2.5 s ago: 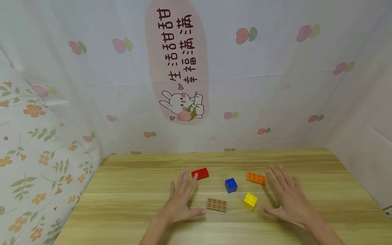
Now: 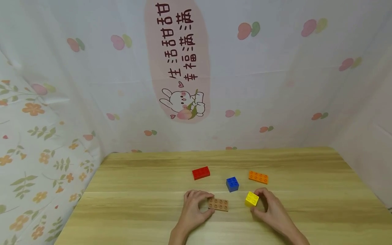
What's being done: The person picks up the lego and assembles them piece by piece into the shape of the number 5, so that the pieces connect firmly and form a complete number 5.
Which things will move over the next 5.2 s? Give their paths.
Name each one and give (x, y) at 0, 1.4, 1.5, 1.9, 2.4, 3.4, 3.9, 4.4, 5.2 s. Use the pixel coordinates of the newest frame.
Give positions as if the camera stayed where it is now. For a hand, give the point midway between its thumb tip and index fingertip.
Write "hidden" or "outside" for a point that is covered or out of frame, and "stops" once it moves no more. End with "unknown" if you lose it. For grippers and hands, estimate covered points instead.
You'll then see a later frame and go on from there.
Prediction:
yellow square lego brick: (252, 199) (233, 199) (232, 199) (228, 198) (226, 199) (224, 201) stops
right hand: (255, 204) (236, 201) (235, 201) (233, 200) (230, 200) (228, 202) (225, 203) stops

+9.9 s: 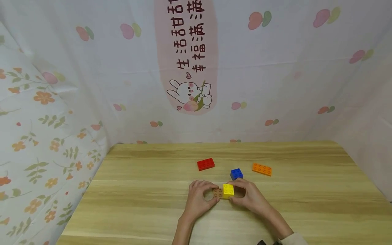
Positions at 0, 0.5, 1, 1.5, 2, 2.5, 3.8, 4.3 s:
red flat lego plate: (206, 164) (206, 164) (206, 164) (206, 164) (206, 165) (207, 165) (215, 168) (217, 172)
left hand: (221, 194) (220, 193) (201, 168) (208, 166) (209, 166) (210, 166) (217, 169) (220, 172)

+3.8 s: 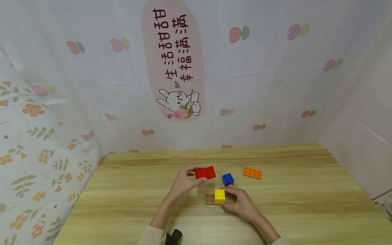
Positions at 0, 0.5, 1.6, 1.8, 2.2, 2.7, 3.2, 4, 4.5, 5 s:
red flat lego plate: (205, 174) (208, 177) (214, 189) stops
left hand: (207, 174) (210, 177) (218, 190) stops
right hand: (221, 199) (221, 199) (222, 196) (223, 194) (223, 192) stops

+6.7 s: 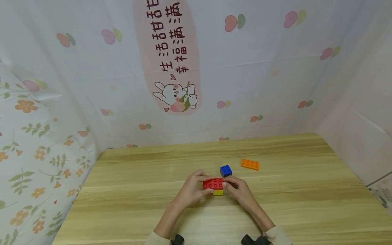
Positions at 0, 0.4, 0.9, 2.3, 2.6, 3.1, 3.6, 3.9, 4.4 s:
left hand: (216, 186) (216, 185) (216, 186) (216, 185) (217, 185) (217, 186) (220, 170) (229, 168) (230, 170)

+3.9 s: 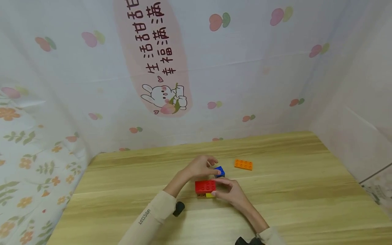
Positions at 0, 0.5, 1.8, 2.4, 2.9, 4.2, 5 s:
blue square lego brick: (219, 171) (218, 171) (210, 166) (203, 161) (197, 161) (193, 175) (193, 179)
left hand: (221, 170) (223, 172) (216, 168) (209, 162) (200, 161) (195, 177) (196, 181)

